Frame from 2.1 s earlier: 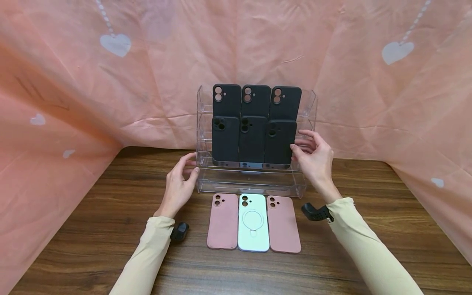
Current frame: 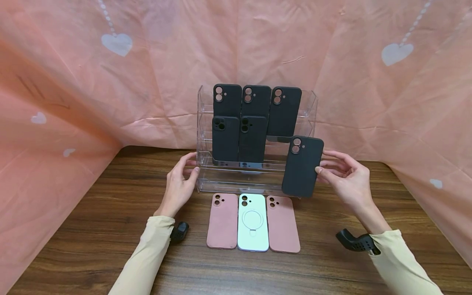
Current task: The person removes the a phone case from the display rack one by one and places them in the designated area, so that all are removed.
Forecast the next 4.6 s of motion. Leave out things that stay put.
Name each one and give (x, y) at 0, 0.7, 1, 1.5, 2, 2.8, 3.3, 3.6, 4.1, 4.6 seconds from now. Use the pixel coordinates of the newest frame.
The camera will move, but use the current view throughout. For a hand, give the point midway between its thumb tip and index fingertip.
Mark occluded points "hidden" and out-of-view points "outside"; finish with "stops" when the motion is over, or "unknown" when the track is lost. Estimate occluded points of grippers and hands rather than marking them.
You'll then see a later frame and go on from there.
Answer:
black phone case with vertical camera cutout: (302, 166) (309, 186) (312, 195) (319, 207) (321, 219) (315, 226) stops
right hand: (323, 160) (329, 178) (333, 185) (338, 194) (336, 204) (328, 210) (324, 211) (325, 215) (328, 207) (333, 182)

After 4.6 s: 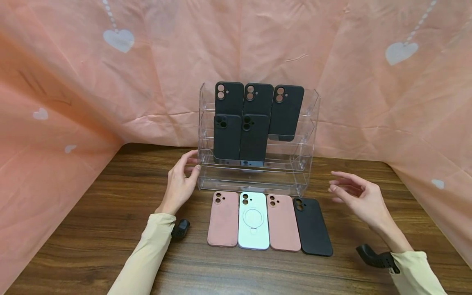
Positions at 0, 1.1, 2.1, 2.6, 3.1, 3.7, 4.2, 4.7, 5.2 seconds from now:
right hand: (334, 181) (324, 156) (298, 142) (285, 139) (276, 139) (270, 140) (271, 140) (275, 138) (281, 133)

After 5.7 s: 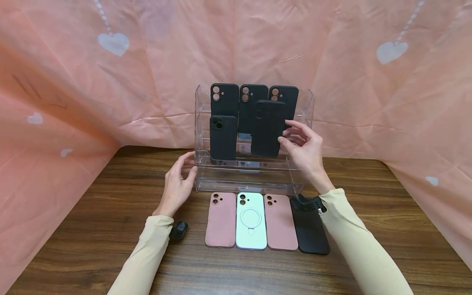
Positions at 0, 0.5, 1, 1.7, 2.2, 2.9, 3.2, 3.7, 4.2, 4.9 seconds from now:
black phone case with vertical camera cutout: (268, 129) (283, 135) (294, 142) (312, 153) (320, 165) (329, 181) (330, 191) (334, 205) (339, 216) (339, 223)
right hand: (287, 130) (302, 137) (313, 144) (331, 155) (341, 166) (349, 181) (351, 190) (354, 201) (359, 211) (354, 216)

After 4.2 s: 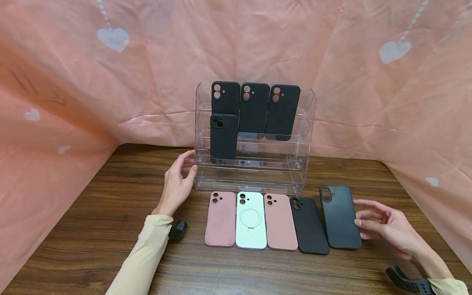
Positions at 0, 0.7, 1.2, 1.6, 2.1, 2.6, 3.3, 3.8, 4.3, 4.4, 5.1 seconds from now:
black phone case with vertical camera cutout: (340, 216) (339, 224) stops
right hand: (359, 212) (354, 217) (352, 221) (353, 224) (354, 211) (350, 186) (334, 164) (321, 153) (302, 148) (295, 146) (275, 143)

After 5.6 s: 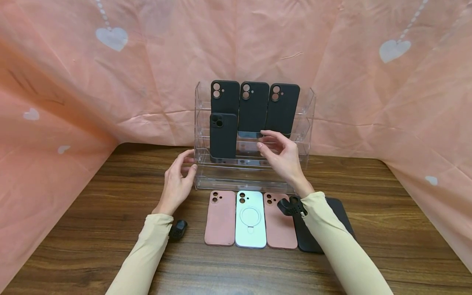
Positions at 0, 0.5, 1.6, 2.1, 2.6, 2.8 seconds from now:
black phone case with square camera cutout: (223, 135) (223, 135) (223, 135) (224, 135) (229, 129) (233, 126)
right hand: (264, 139) (253, 138) (238, 138) (240, 136) (246, 129) (249, 127)

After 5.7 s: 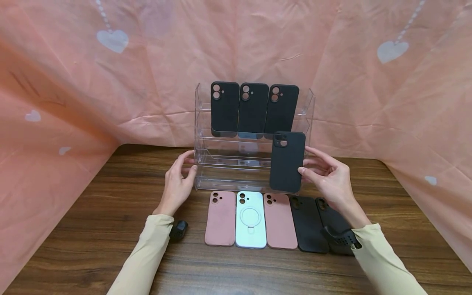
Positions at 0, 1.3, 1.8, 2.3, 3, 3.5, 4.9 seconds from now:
black phone case with square camera cutout: (287, 161) (317, 178) (330, 185) (345, 195) (365, 211) (371, 220) (366, 226)
right hand: (307, 158) (337, 175) (351, 181) (366, 191) (386, 205) (392, 213) (377, 222)

